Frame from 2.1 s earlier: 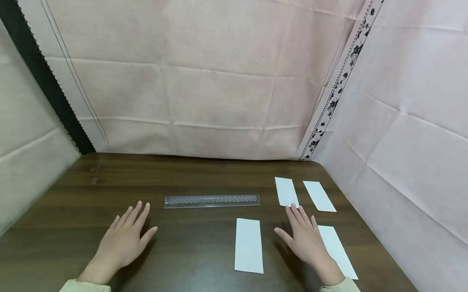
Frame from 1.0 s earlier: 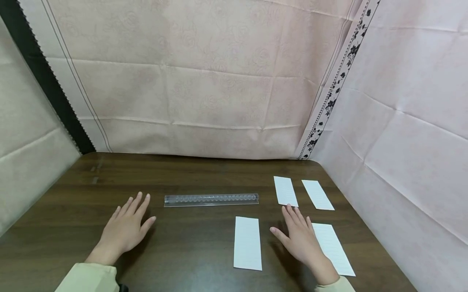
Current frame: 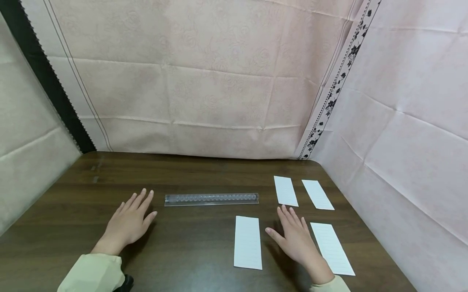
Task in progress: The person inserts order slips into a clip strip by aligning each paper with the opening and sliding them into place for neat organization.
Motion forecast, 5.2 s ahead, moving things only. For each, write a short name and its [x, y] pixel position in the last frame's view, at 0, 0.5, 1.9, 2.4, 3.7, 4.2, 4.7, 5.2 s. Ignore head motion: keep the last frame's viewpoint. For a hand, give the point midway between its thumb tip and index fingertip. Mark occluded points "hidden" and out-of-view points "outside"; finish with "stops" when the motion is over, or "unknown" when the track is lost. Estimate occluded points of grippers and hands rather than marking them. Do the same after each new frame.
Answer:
white lined paper order slip: [248, 242] [248, 242] [248, 242] [248, 242] [248, 242] [248, 241] [246, 243] [242, 252]

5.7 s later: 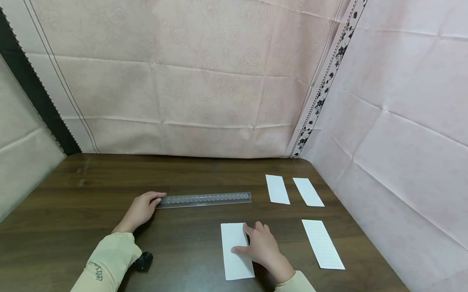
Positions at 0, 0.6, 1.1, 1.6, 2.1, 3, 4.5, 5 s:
white lined paper order slip: [236, 251] [236, 249] [233, 242] [227, 234] [222, 229] [212, 227] [199, 226] [194, 224]
right hand: [236, 238] [232, 239] [230, 236] [227, 230] [222, 227] [212, 225] [199, 223] [194, 221]

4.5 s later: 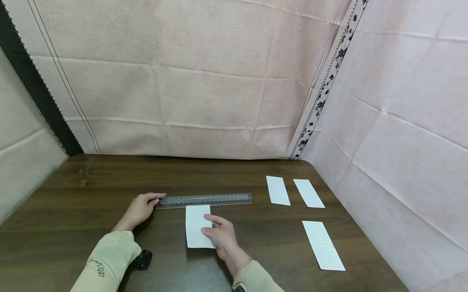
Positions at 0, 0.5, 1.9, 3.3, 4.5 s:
white lined paper order slip: [200, 226] [195, 225] [183, 224] [170, 225] [167, 219]
right hand: [200, 223] [195, 221] [183, 222] [172, 221] [168, 216]

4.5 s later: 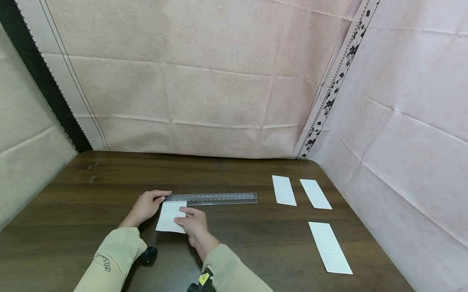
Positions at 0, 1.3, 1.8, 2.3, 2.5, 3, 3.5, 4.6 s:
white lined paper order slip: [173, 217] [175, 217] [177, 213] [179, 213] [181, 213] [182, 213] [184, 213] [188, 213]
right hand: [173, 214] [179, 214] [180, 215] [182, 215] [184, 215] [185, 215] [186, 216] [190, 215]

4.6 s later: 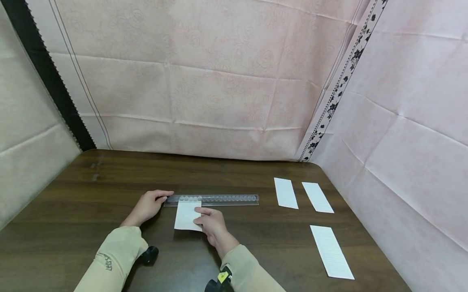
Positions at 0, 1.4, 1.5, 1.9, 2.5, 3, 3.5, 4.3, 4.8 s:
white lined paper order slip: [189, 213] [193, 214] [193, 214] [195, 214] [196, 214] [197, 214] [200, 214] [203, 214] [205, 214]
right hand: [192, 216] [196, 216] [196, 216] [198, 216] [199, 216] [201, 216] [203, 216] [206, 216] [208, 216]

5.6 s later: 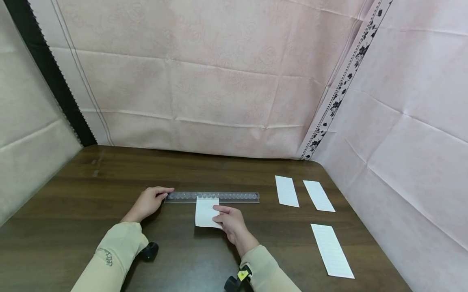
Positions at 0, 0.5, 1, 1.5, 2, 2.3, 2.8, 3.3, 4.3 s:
white lined paper order slip: [208, 211] [210, 211] [214, 211] [217, 212] [218, 211] [220, 211] [222, 211] stops
right hand: [211, 213] [213, 214] [217, 214] [220, 214] [221, 214] [223, 214] [224, 214] stops

